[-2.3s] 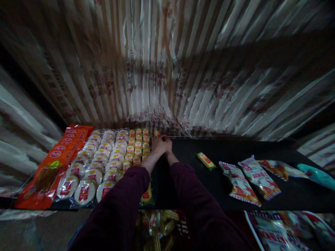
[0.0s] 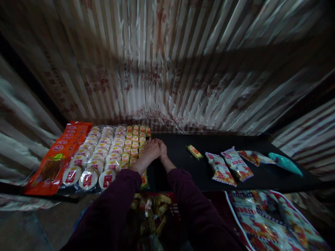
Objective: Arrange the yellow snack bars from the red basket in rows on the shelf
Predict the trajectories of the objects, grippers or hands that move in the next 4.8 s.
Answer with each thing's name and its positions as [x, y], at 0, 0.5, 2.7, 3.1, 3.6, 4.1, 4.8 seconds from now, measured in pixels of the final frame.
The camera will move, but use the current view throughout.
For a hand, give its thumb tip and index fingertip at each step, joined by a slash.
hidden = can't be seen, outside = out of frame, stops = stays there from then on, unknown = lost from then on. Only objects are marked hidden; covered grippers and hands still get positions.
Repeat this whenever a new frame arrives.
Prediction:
left hand: [158, 146]/[157, 142] [160, 170]/[162, 161] [138, 237]/[140, 214] [133, 226]/[131, 217] [134, 225]/[134, 223] [132, 223]/[131, 215] [137, 231]/[135, 220]
right hand: [155, 144]/[153, 140] [159, 163]/[155, 157] unknown

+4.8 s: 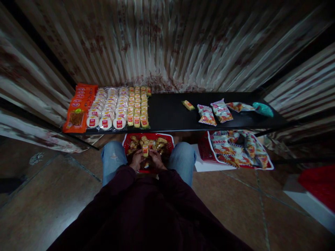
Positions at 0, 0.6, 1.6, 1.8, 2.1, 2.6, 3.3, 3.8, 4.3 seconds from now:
yellow snack bar: [146, 150] [146, 150] [146, 151] [146, 151] [147, 150] [149, 147] [153, 145] [156, 139] [158, 135]
left hand: [145, 154]/[143, 150] [145, 152]/[144, 150] [144, 151]/[143, 149] [143, 152]/[144, 149] [144, 152]/[147, 148] [148, 149]/[149, 146] [151, 146]/[149, 145] [155, 145]/[152, 144] [157, 144]/[157, 139]

